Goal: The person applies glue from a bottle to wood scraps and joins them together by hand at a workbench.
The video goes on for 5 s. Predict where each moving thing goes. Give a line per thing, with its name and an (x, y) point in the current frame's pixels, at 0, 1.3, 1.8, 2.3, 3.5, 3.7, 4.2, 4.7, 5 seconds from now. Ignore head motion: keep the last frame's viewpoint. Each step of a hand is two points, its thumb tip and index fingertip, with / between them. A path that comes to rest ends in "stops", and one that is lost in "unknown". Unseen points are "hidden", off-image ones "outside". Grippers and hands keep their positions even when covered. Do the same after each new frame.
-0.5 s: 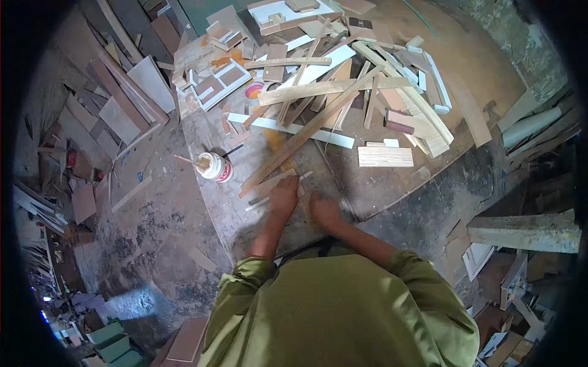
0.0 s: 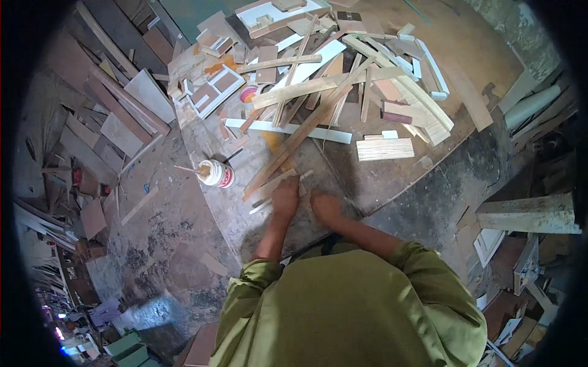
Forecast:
small cutting blade: (309, 193) (305, 186) (312, 193) (309, 189) (306, 186) (308, 188) (311, 193) (318, 202) (305, 183)
right hand: (315, 201)/(318, 198) (311, 192)/(313, 189) (318, 202)/(321, 200) (316, 201)/(318, 197) (311, 193)/(313, 190) (314, 199)/(318, 197) (317, 202)/(319, 198) (320, 208)/(324, 205) (309, 187)/(312, 183)

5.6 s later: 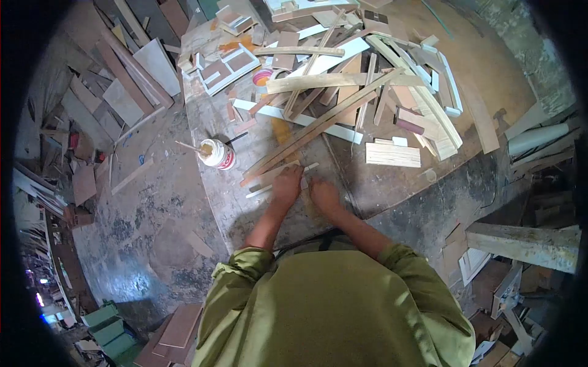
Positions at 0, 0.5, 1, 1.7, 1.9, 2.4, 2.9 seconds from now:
small cutting blade: (309, 180) (307, 173) (309, 176) (310, 178) (317, 193) (310, 178) (311, 181)
right hand: (313, 187)/(318, 186) (311, 179)/(314, 178) (313, 180)/(316, 179) (313, 188)/(318, 185) (319, 199)/(324, 196) (312, 185)/(316, 180) (313, 191)/(319, 190)

